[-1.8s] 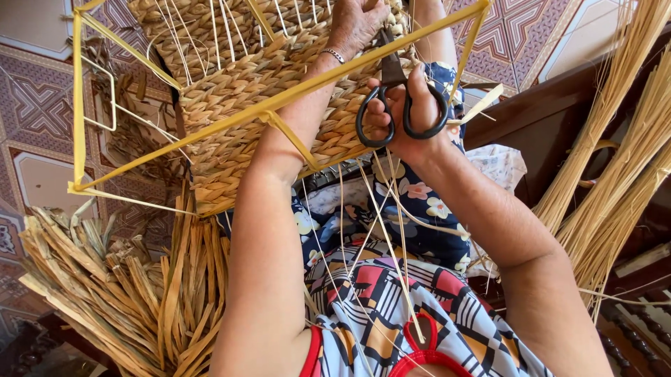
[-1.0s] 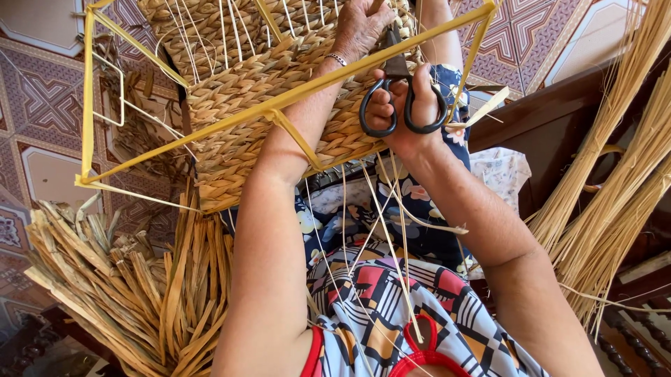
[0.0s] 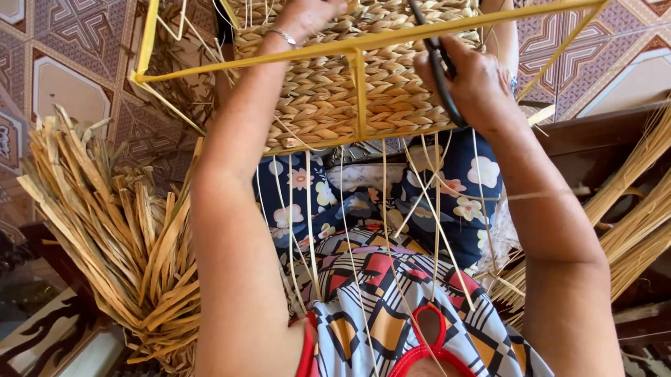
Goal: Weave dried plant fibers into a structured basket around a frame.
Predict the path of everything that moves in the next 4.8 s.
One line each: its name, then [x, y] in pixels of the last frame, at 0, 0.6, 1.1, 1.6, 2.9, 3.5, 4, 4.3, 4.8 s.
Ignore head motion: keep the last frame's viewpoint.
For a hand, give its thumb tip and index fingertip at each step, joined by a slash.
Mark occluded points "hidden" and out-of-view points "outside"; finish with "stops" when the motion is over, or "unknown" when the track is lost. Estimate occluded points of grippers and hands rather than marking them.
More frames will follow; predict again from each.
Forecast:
woven basket with yellow frame: [351, 68] [347, 71] [346, 72] hidden [311, 96] [309, 97] [322, 110] [321, 120] [307, 81]
black scissors: [438, 61] [398, 68] [391, 68] [417, 58] [333, 122] [337, 127] [423, 104] [472, 108] [476, 104]
left hand: outside/[337, 3] [357, 14]/[352, 17] [353, 8]/[347, 9] unknown
right hand: [421, 58]/[436, 53] [395, 86]/[414, 67] [398, 83]/[413, 54] [406, 83]/[425, 62] [352, 130]/[326, 103] [350, 153]/[327, 117] [411, 124]/[419, 86] [444, 99]/[451, 70] [469, 98]/[492, 93]

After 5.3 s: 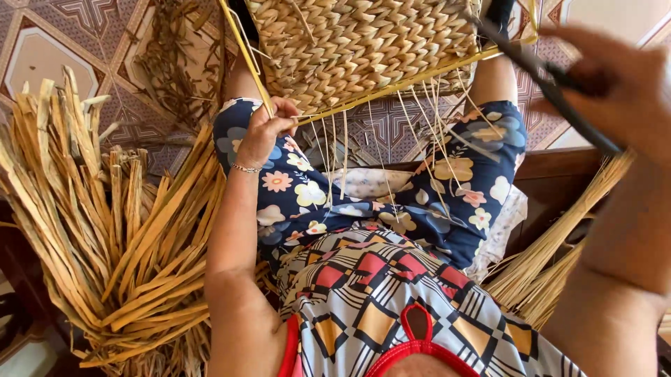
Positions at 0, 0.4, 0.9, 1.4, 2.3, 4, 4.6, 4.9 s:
woven basket with yellow frame: [367, 44] [351, 37] [348, 35] [348, 33] [362, 27] stops
black scissors: [550, 79] [404, 11] [393, 4] outside [380, 3] outside outside [446, 1]
left hand: [289, 120]/[293, 117] [293, 131]/[300, 124] [295, 136]/[302, 125] [294, 135]/[301, 124] [291, 129]/[301, 117] stops
right hand: [529, 109]/[532, 71] [410, 25]/outside [395, 13]/outside outside [392, 13]/outside outside outside [447, 9]/outside

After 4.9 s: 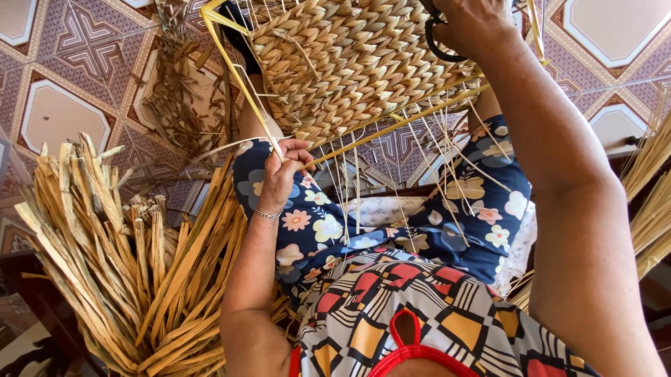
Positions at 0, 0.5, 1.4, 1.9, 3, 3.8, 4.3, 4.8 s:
woven basket with yellow frame: [359, 58] [356, 55] [353, 52] [357, 57] [354, 51] [365, 76] [349, 84] [347, 85]
black scissors: [434, 23] [430, 18] [428, 20] [426, 20] [421, 19] [464, 92] [493, 140] [471, 127]
left hand: [296, 159]/[305, 146] [294, 158]/[304, 145] [296, 158]/[305, 146] [296, 158]/[306, 146] [293, 154]/[302, 141] [269, 124]/[292, 126] [234, 95]/[251, 95] [233, 93]/[251, 93]

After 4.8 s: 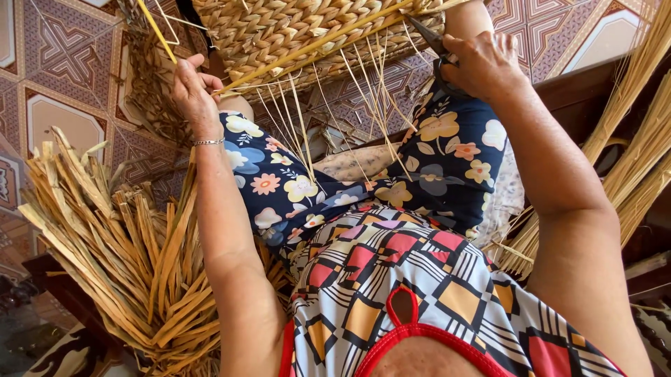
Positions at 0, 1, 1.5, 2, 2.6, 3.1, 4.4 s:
woven basket with yellow frame: [304, 29] [289, 12] outside outside [294, 32] [330, 17] [311, 12]
black scissors: [442, 52] [463, 65] [561, 111] [545, 133] [574, 92] stops
left hand: [179, 61]/[202, 57] [183, 61]/[172, 52] [248, 56]/[234, 57] outside outside outside [244, 83]/[175, 50]
right hand: [441, 67]/[445, 40] [455, 81]/[459, 53] [523, 118]/[559, 99] [526, 131]/[543, 120] [441, 2]/outside [457, 17]/outside [482, 44]/[515, 8]

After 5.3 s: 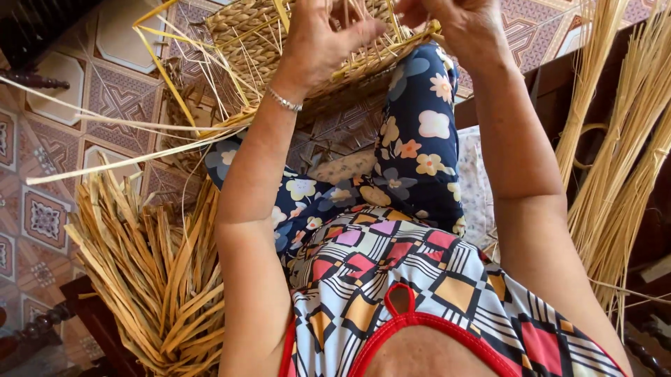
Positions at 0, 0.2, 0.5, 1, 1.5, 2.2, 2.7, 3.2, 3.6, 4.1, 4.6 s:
woven basket with yellow frame: [283, 52] [291, 44] [292, 27] [270, 27] [268, 30] [303, 49] [296, 46] [295, 41] [297, 44] [298, 38] [306, 26]
left hand: [380, 32]/[362, 2] [384, 10]/outside outside [399, 9]/outside outside [360, 82]/[363, 69] [342, 38]/[358, 30] [397, 48]/[403, 41] [393, 41]/[388, 41] unknown
right hand: outside outside [378, 10]/outside [362, 18]/outside [382, 34]/[380, 13] [390, 55]/[401, 60] [403, 49]/[411, 57] [405, 43]/[412, 51] [435, 12]/[441, 12] [423, 24]/outside [422, 23]/outside

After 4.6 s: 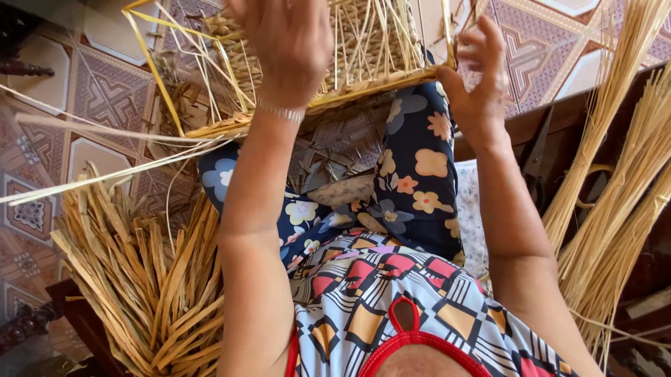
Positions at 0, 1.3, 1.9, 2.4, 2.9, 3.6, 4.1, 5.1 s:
woven basket with yellow frame: [325, 52] [289, 52] [296, 50] [300, 55] [292, 64] [244, 113] [262, 90] [252, 97]
left hand: outside [325, 49]/[322, 25] [326, 19]/outside [364, 94]/[348, 55] [351, 84]/[344, 59] [238, 179]/[173, 160] [252, 148]/[199, 82] [200, 106]/[213, 99]
right hand: [443, 62]/[479, 24] [433, 35]/outside outside [431, 24]/outside [413, 54]/[418, 59] [271, 157]/[240, 81] [251, 136]/[241, 118] [241, 115]/[225, 103]

